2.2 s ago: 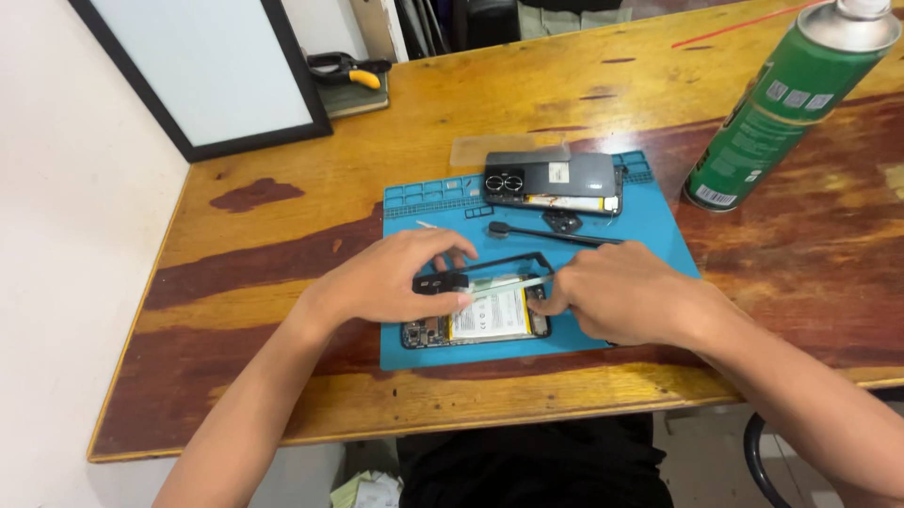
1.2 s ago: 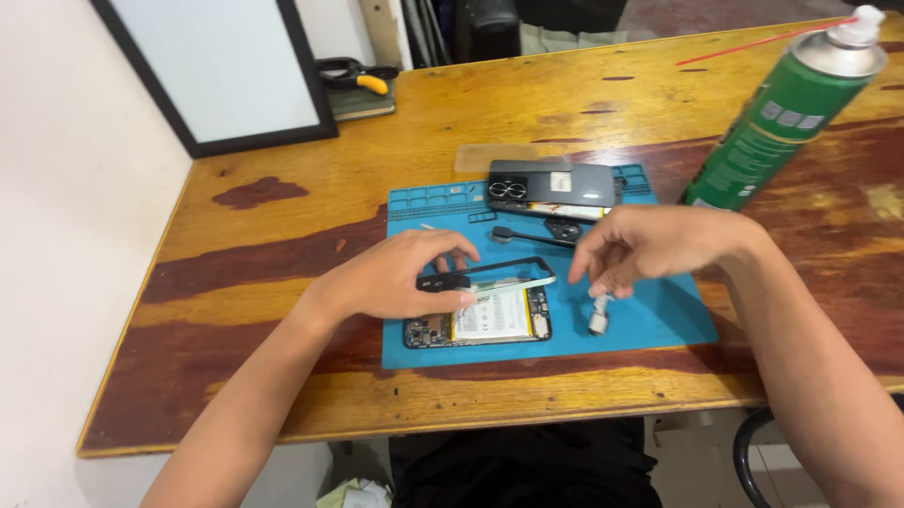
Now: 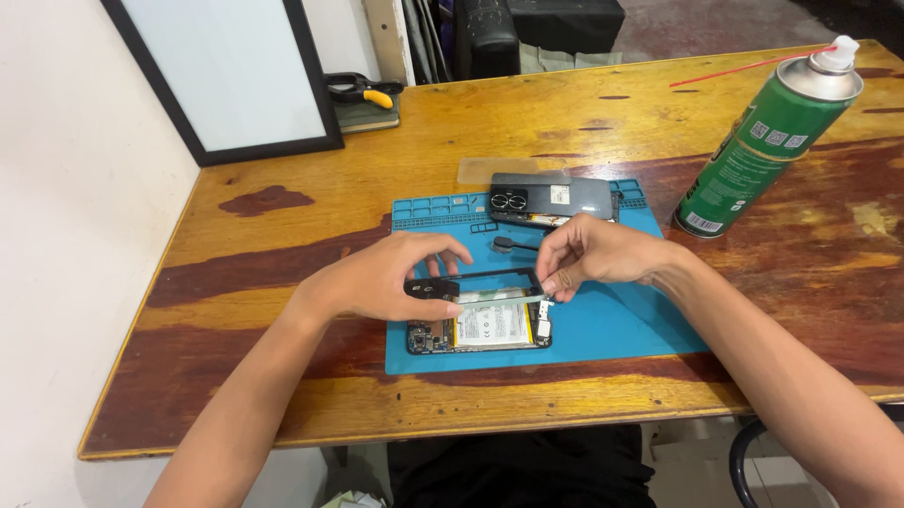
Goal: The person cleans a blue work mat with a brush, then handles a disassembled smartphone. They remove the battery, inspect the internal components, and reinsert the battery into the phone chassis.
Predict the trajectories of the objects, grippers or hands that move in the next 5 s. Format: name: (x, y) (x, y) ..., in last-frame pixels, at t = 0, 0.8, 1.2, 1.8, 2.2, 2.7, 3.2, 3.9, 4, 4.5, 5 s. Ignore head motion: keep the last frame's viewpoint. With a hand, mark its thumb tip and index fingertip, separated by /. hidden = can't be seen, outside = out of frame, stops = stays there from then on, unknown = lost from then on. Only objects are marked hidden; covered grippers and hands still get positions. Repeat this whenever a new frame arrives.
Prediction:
left hand: (457, 316)/(465, 267) (451, 311)/(457, 260) (452, 311)/(457, 263) (453, 309)/(458, 263) (452, 309)/(457, 265) (451, 310)/(455, 265) (452, 310)/(456, 266) (447, 315)/(449, 272) stops
right hand: (549, 290)/(544, 286) (546, 331)/(545, 289) (547, 351)/(540, 289) (544, 347)/(542, 287) (533, 333)/(543, 288) (535, 338)/(542, 288) (539, 349)/(540, 287) (535, 350)/(534, 289) (530, 351)/(532, 289) (535, 355)/(533, 297) (530, 353)/(539, 308)

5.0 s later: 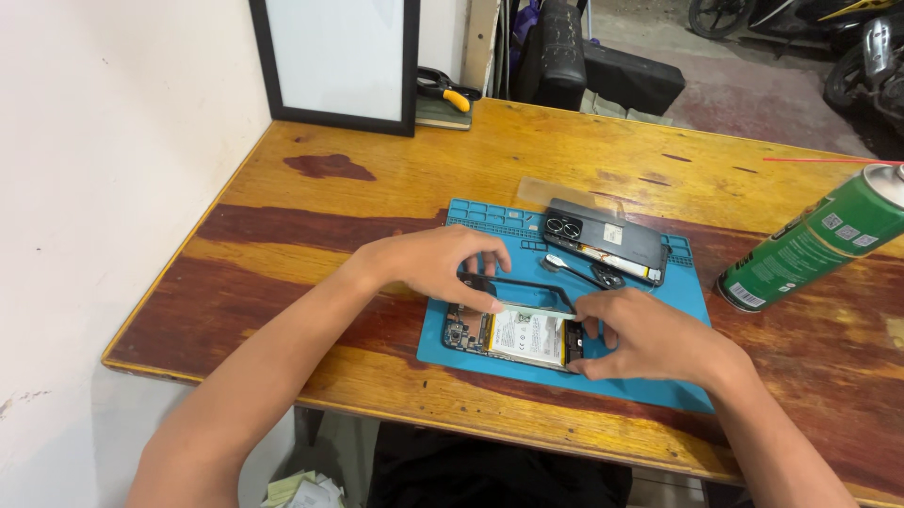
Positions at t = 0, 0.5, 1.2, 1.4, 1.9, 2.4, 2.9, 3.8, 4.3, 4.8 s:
left hand: (495, 315)/(501, 273) (494, 315)/(500, 272) (495, 311)/(500, 275) (499, 316)/(504, 277) (498, 318)/(503, 277) (497, 318)/(504, 274) (500, 328)/(519, 267) (495, 325)/(509, 270) stops
right hand: (573, 373)/(587, 332) (569, 366)/(576, 334) (574, 365)/(581, 320) (574, 372)/(580, 320) (580, 372)/(583, 324) (573, 362)/(577, 320) (588, 369)/(579, 312) (584, 374)/(576, 313) (589, 375)/(578, 317) (591, 371)/(578, 319)

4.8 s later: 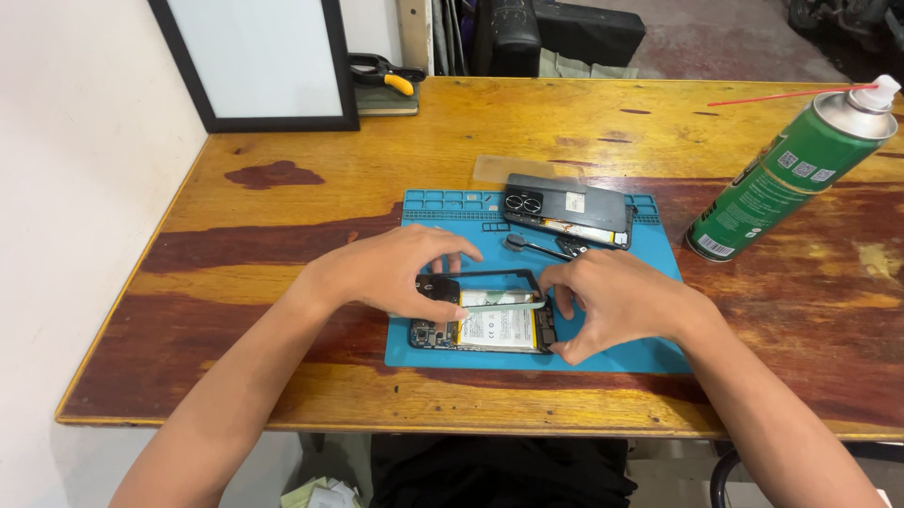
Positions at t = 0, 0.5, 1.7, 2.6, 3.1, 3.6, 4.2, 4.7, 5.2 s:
black phone midframe with silver rim: (477, 291) (478, 291) (485, 294) (485, 286) (485, 278) (492, 279) (507, 313) (499, 314) (496, 314)
left hand: (456, 320)/(471, 262) (457, 320)/(473, 263) (464, 323)/(479, 268) (464, 317)/(478, 257) (469, 310)/(480, 256) (474, 312)/(486, 257) (486, 356)/(507, 283) (480, 362)/(501, 284) (462, 355)/(492, 276)
right hand: (567, 351)/(550, 299) (556, 353)/(550, 300) (545, 344)/(563, 300) (553, 360)/(559, 297) (531, 331)/(574, 317) (549, 348)/(586, 314) (580, 284)/(596, 274) (547, 321)/(560, 284) (552, 368)/(541, 284)

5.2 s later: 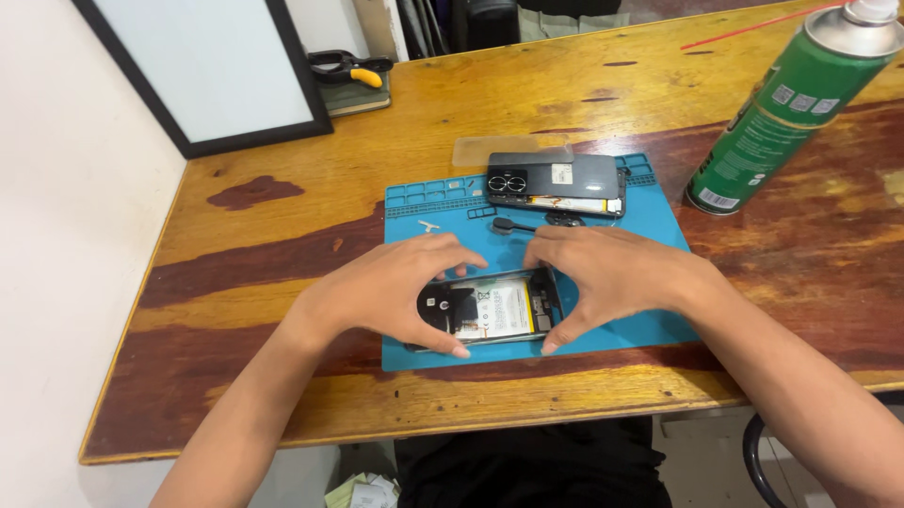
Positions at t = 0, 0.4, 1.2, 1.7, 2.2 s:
open smartphone chassis with white battery: (479, 312) (479, 312) (482, 312) (484, 286) (480, 198)
black phone midframe with silver rim: (487, 308) (484, 309) (482, 309) (483, 285) (479, 198)
small silver phone component: (544, 320) (544, 320) (543, 321) (547, 269) (550, 216)
left hand: (456, 356)/(479, 268) (438, 360)/(461, 282) (426, 359)/(454, 280) (443, 331)/(456, 260) (427, 203)/(429, 172)
right hand: (552, 356)/(532, 268) (551, 369)/(534, 273) (536, 366)/(534, 278) (527, 309)/(526, 253) (551, 187)/(541, 202)

